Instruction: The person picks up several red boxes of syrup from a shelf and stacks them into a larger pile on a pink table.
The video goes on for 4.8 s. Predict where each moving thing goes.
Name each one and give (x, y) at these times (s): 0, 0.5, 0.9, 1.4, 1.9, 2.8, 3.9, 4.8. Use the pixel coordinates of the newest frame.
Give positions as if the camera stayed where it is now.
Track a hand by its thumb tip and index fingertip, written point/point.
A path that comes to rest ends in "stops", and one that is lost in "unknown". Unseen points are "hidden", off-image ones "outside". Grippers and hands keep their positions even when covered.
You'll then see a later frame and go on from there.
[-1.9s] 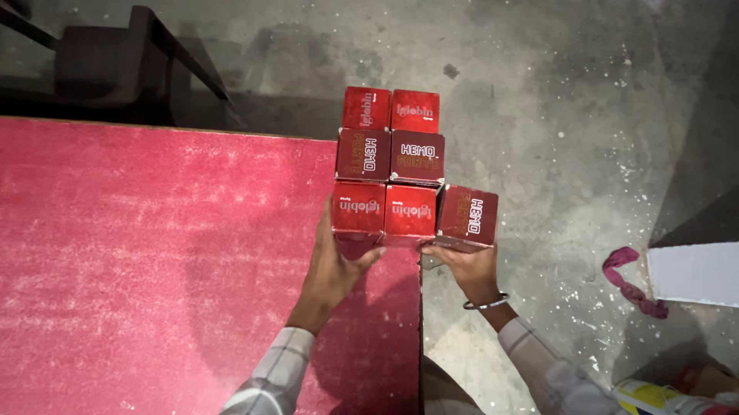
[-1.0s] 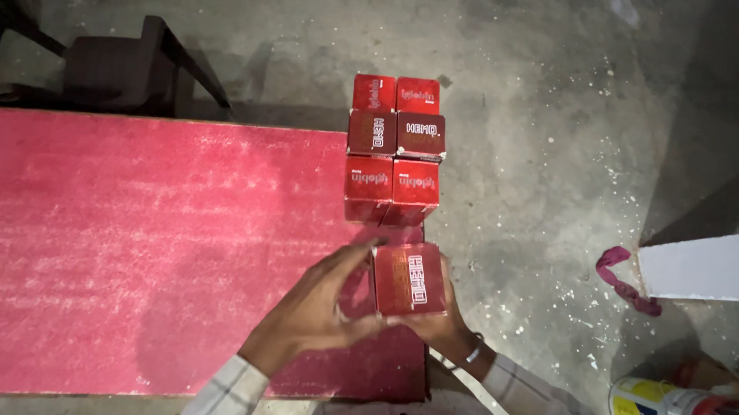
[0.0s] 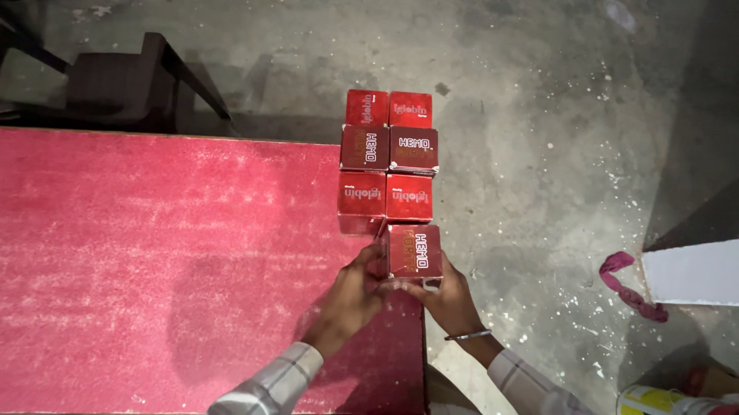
maroon Hemo Forte box: (412, 252) (411, 242) (403, 224) (415, 201) (415, 201) (415, 201) (415, 201) hidden
left hand: (386, 290)/(384, 249) (390, 283)/(383, 241) (382, 283)/(378, 240) (280, 226)/(292, 210) (319, 139)/(331, 165) (320, 141)/(333, 151) (496, 216)/(516, 159) outside
right hand: (404, 283)/(418, 251) (402, 283)/(416, 252) (401, 286)/(416, 245) (467, 199)/(461, 190) (454, 168)/(434, 173) (472, 162)/(452, 160) outside outside

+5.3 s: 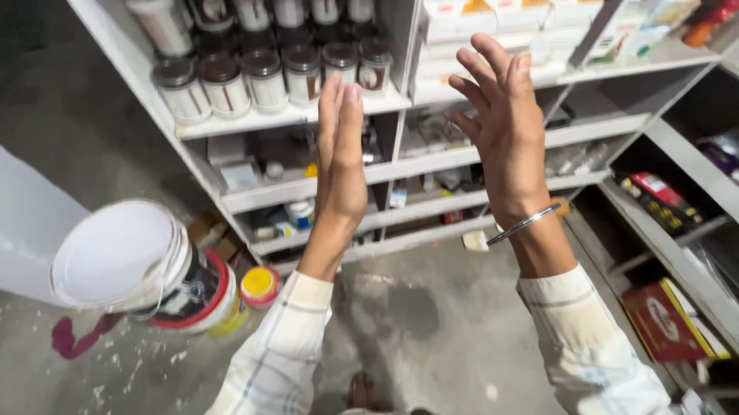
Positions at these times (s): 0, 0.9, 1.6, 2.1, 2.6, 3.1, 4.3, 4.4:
maroon Hemo Forte box with loose flap: hidden outside outside outside outside outside (353, 51) (344, 83)
maroon Hemo Forte box: hidden outside outside outside outside outside (397, 47) (385, 70)
left hand: (347, 98)/(337, 70) outside outside outside outside outside (359, 49)/(337, 48) (354, 82)/(329, 81)
right hand: (527, 59)/(478, 31) outside outside outside outside outside (417, 35)/(391, 43) (407, 56)/(375, 65)

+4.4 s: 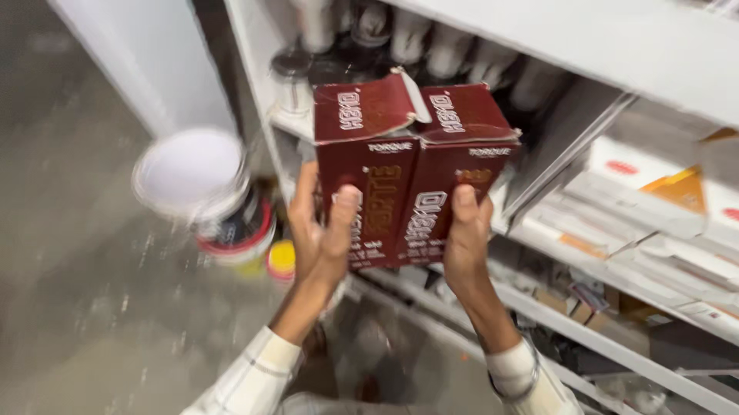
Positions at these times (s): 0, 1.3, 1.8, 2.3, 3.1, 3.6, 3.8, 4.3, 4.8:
maroon Hemo Forte box with loose flap: (364, 171) hidden hidden hidden hidden outside outside outside outside
maroon Hemo Forte box: (453, 173) outside outside outside outside outside outside outside outside
left hand: (354, 184)/(346, 159) outside outside outside outside outside outside outside outside
right hand: (465, 184)/(442, 161) outside outside outside outside outside outside outside outside

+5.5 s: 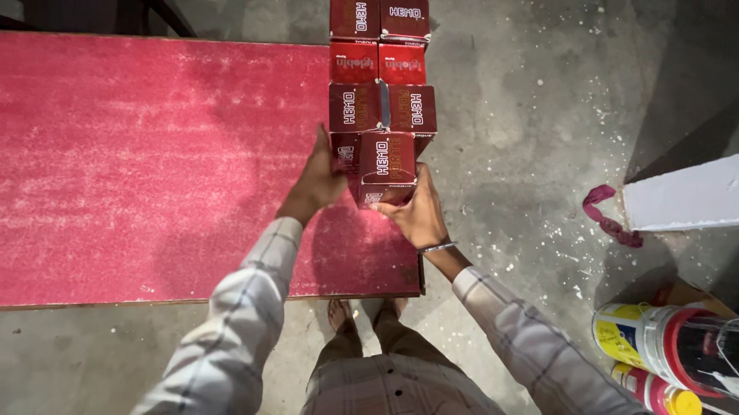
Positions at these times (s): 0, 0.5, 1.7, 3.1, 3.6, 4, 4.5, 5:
maroon Hemo Forte box with loose flap: (352, 118) (393, 59) (393, 59) (393, 59) hidden hidden hidden hidden
maroon Hemo Forte box: (386, 168) (390, 159) (386, 149) (438, 135) hidden hidden hidden hidden
left hand: (325, 123)/(358, 128) (373, 219)/(378, 178) (381, 183)/(371, 150) outside outside unknown
right hand: (375, 203)/(404, 172) (384, 197)/(396, 171) (385, 189)/(399, 168) outside unknown

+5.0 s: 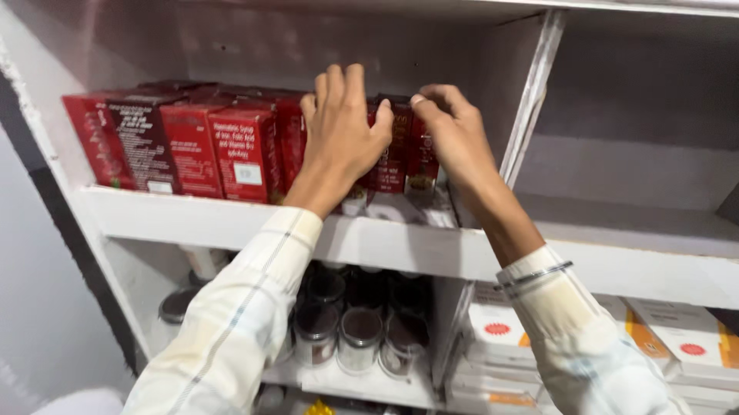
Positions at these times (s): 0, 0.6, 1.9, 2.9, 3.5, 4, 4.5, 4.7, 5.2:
large red Iglobin syrup box: (292, 141) (292, 141) (335, 142) (362, 227) outside hidden hidden hidden hidden
small red Iglobin syrup box: (423, 159) (422, 156) (402, 166) (448, 237) outside hidden hidden hidden hidden
left hand: (383, 104)/(357, 69) (378, 144)/(373, 114) (358, 170)/(296, 127) (335, 221)/(318, 172) outside unknown
right hand: (420, 97)/(415, 95) (398, 97)/(417, 100) (390, 181)/(408, 159) (438, 234)/(419, 223) outside unknown

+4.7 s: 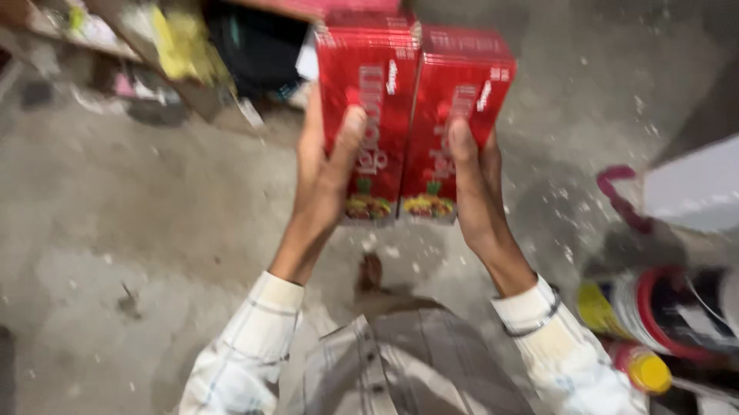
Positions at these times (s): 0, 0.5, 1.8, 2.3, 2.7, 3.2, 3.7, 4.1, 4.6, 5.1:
large red Iglobin syrup box: (367, 119) outside outside outside outside stops
small red Iglobin syrup box: (453, 124) (418, 53) (473, 90) (476, 85) (480, 100) (428, 97) (406, 76) (406, 73) (404, 76) (409, 72)
left hand: (360, 108)/(354, 69) (358, 24)/outside (419, 90)/(424, 37) (424, 80)/(414, 24) (422, 103)/(430, 28) (412, 119)/(424, 70) (399, 93)/(400, 44) (385, 81)/(403, 38) (385, 82)/(399, 29) (393, 78)/(405, 29)
right hand: (462, 119)/(439, 95) (416, 43)/(417, 29) (457, 111)/(470, 79) (466, 103)/(477, 72) (475, 129)/(483, 87) (420, 121)/(427, 82) (400, 117)/(427, 80) (400, 112)/(414, 84) (398, 128)/(411, 106) (399, 112)/(412, 93)

